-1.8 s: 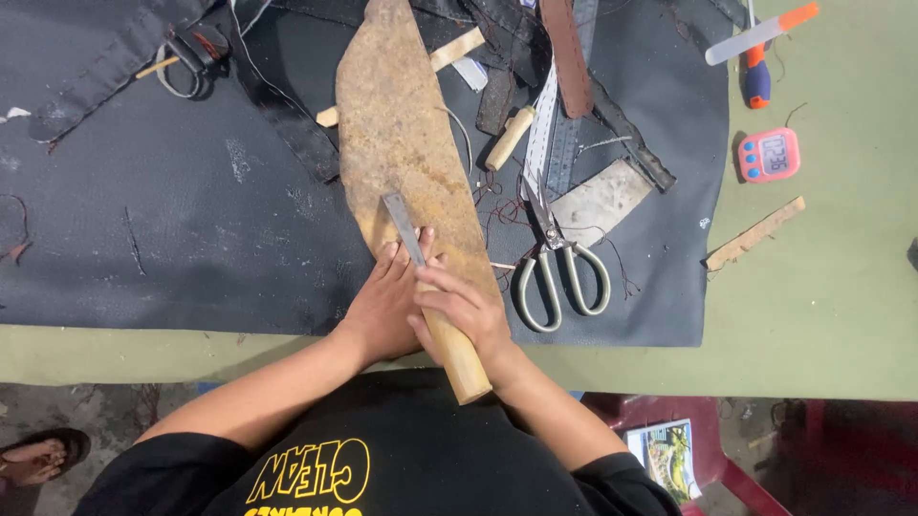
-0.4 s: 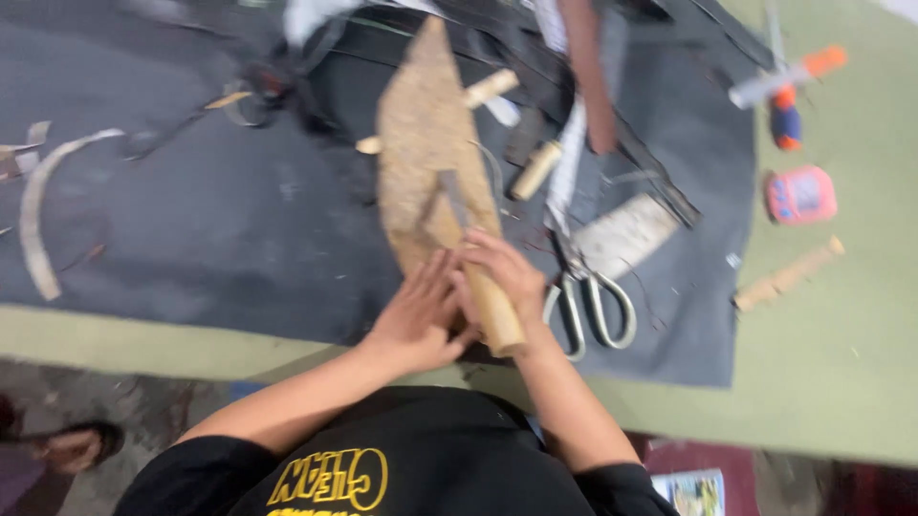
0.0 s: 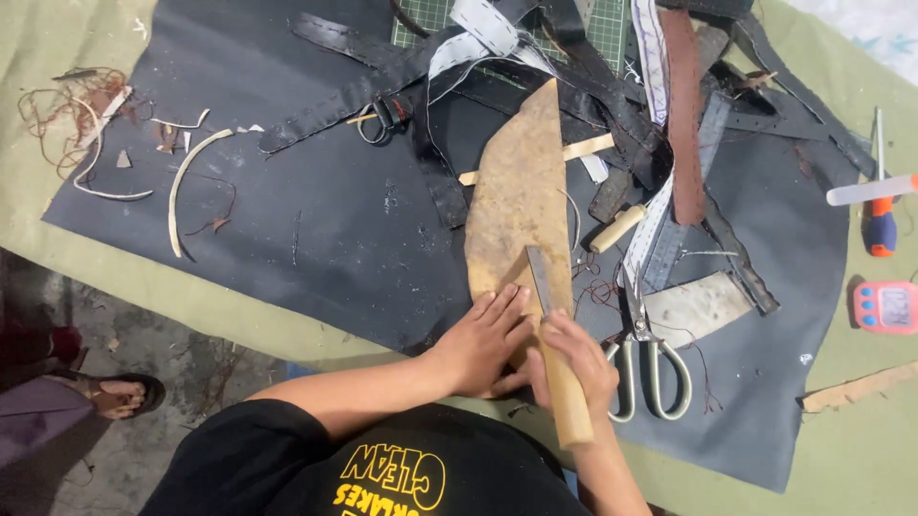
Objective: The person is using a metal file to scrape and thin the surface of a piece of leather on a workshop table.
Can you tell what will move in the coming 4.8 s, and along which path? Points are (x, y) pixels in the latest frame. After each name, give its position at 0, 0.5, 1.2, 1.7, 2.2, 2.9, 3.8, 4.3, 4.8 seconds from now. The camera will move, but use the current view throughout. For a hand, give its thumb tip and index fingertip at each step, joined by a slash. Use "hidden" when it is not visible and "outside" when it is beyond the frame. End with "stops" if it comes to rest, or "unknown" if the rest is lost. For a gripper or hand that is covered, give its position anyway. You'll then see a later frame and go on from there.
tan curved leather piece: (519, 215) (519, 215) (519, 215) (519, 215) (519, 215) (533, 241) (428, 183) (558, 275) (568, 290)
metal file with wooden handle: (556, 348) (563, 360) (584, 362) (583, 348) (609, 318) (671, 391) stops
left hand: (535, 376)/(533, 322) (530, 382)/(531, 318) (528, 375)/(532, 316) (525, 375)/(532, 314) (535, 378)/(540, 320) (530, 160)/(525, 150) (393, 215)/(395, 210) (525, 426)/(547, 394) (500, 328)/(492, 261)
right hand: (530, 349)/(543, 338) (531, 365)/(544, 347) (555, 365)/(566, 350) (551, 351)/(564, 335) (590, 317)/(601, 304) (685, 392)/(679, 376) stops

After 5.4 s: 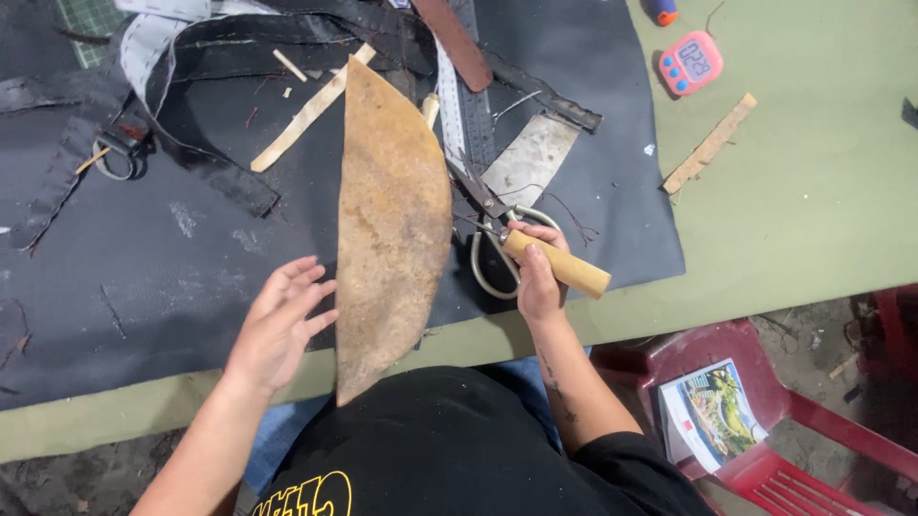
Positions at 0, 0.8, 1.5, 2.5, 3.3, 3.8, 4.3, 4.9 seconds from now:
tan curved leather piece: (389, 222) (443, 240) (432, 219) (361, 207) (348, 203) (337, 197) stops
metal file with wooden handle: (528, 251) (532, 248) (525, 252) (531, 252) (414, 289) (379, 267) (349, 253) (358, 236)
left hand: (317, 287)/(313, 259) (398, 263)/(372, 229) (388, 244)/(391, 256) (374, 264)/(317, 211) (428, 349)/(412, 287) (422, 353)/(407, 289) (424, 350)/(404, 321) (427, 348)/(409, 287)
right hand: (533, 245)/(528, 231) (539, 242)/(535, 232) (536, 244)/(527, 231) (547, 245)/(533, 231) (403, 316)/(417, 299) (365, 294)/(378, 281) (335, 276)/(337, 264) (347, 259)/(345, 245)

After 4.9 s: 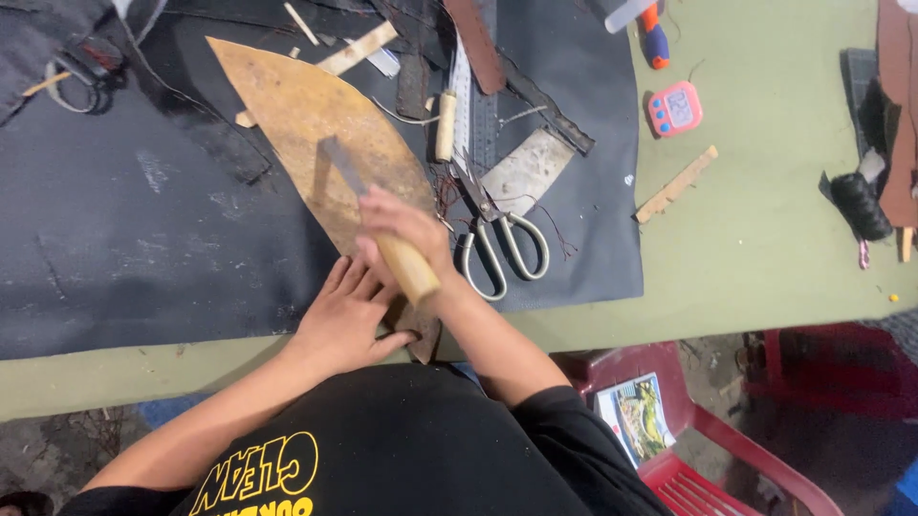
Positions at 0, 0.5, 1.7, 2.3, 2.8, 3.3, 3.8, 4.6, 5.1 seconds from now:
metal file with wooden handle: (377, 221) (409, 254) (441, 278) (442, 262) (401, 222) (399, 224) (402, 236) (402, 250) (383, 230)
left hand: (417, 341)/(405, 277) (417, 342)/(406, 279) (415, 317)/(402, 263) (418, 303)/(405, 249) (423, 306)/(407, 244) (423, 304)/(407, 246) (420, 301)/(405, 244) (414, 309)/(404, 247) (421, 302)/(398, 243)
right hand: (362, 242)/(362, 228) (385, 265)/(390, 248) (416, 293)/(424, 281) (424, 275)/(430, 266) (380, 236)/(384, 223) (375, 237)/(381, 225) (380, 249)/(388, 235) (383, 268)/(386, 251) (364, 247)/(363, 229)

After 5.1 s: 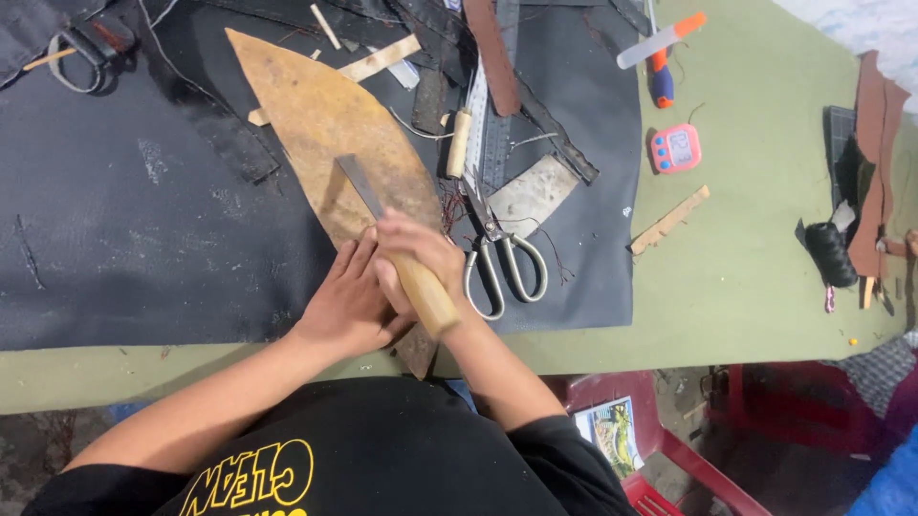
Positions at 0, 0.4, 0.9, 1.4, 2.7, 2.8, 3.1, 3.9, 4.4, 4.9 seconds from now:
metal file with wooden handle: (396, 248) (383, 213) (397, 273) (390, 264) (373, 233) (385, 275) (379, 246) (372, 247) (393, 288) (362, 254)
left hand: (420, 319)/(400, 256) (422, 326)/(408, 267) (406, 340)/(401, 263) (408, 331)/(389, 266) (423, 334)/(396, 265) (408, 333)/(400, 264) (422, 330)/(402, 253) (421, 333)/(405, 254) (410, 328)/(403, 261) (412, 316)/(399, 264)
right hand: (376, 264)/(376, 246) (361, 224)/(368, 208) (373, 291)/(377, 271) (360, 285)/(361, 266) (347, 257)/(352, 239) (357, 295)/(359, 278) (359, 271)/(364, 252) (348, 270)/(355, 252) (363, 308)/(371, 290) (337, 271)/(341, 260)

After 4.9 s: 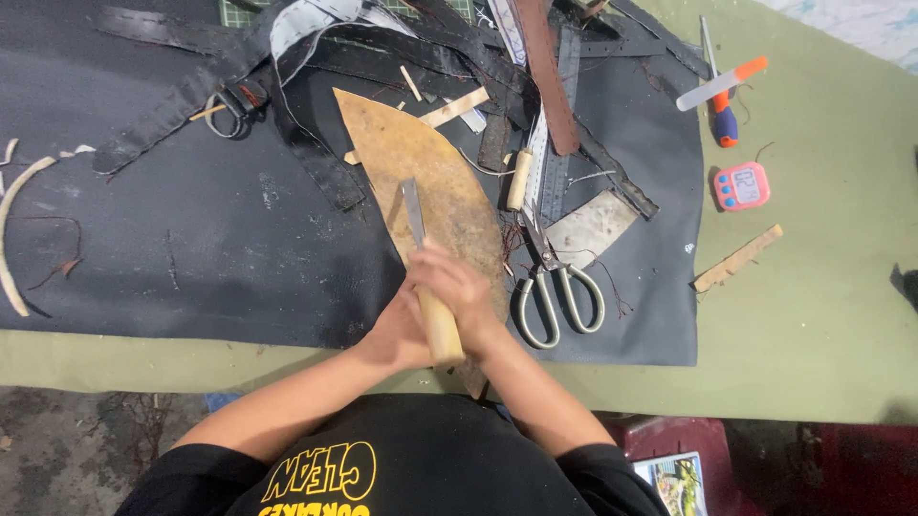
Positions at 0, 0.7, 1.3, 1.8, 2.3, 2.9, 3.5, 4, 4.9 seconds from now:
metal file with wooden handle: (429, 274) (436, 271) (441, 259) (435, 284) (444, 295) (457, 312) (445, 294) (429, 275) (419, 287)
left hand: (468, 338)/(458, 289) (452, 343)/(453, 287) (463, 337)/(454, 300) (462, 345)/(463, 285) (448, 333)/(468, 287) (440, 339)/(464, 287) (448, 337)/(467, 289) (450, 330)/(471, 287) (458, 342)/(466, 291)
right hand: (406, 288)/(411, 278) (414, 287)/(416, 275) (419, 279)/(419, 265) (416, 307)/(418, 291) (421, 316)/(426, 298) (435, 327)/(438, 315) (426, 312)/(425, 294) (408, 292)/(411, 283) (399, 314)/(397, 291)

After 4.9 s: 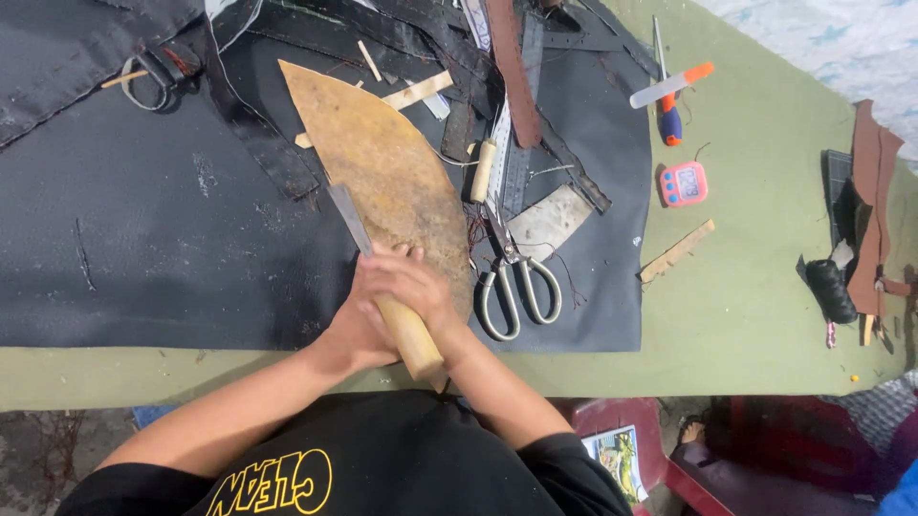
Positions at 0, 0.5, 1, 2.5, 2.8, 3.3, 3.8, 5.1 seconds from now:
metal file with wooden handle: (383, 282) (373, 272) (472, 345) (444, 300) (453, 303) (435, 238) (435, 222) (438, 211)
left hand: (421, 335)/(428, 283) (364, 288)/(363, 241) (435, 338)/(432, 295) (435, 336)/(422, 313) (435, 332)/(428, 310) (434, 328)/(424, 314) (440, 328)/(432, 297) (437, 329)/(427, 296)
right hand: (362, 310)/(360, 286) (416, 293)/(423, 246) (449, 363)/(458, 347) (421, 320)/(427, 309) (431, 320)/(437, 313) (412, 250)/(420, 241) (413, 231)/(414, 223) (412, 209)/(418, 204)

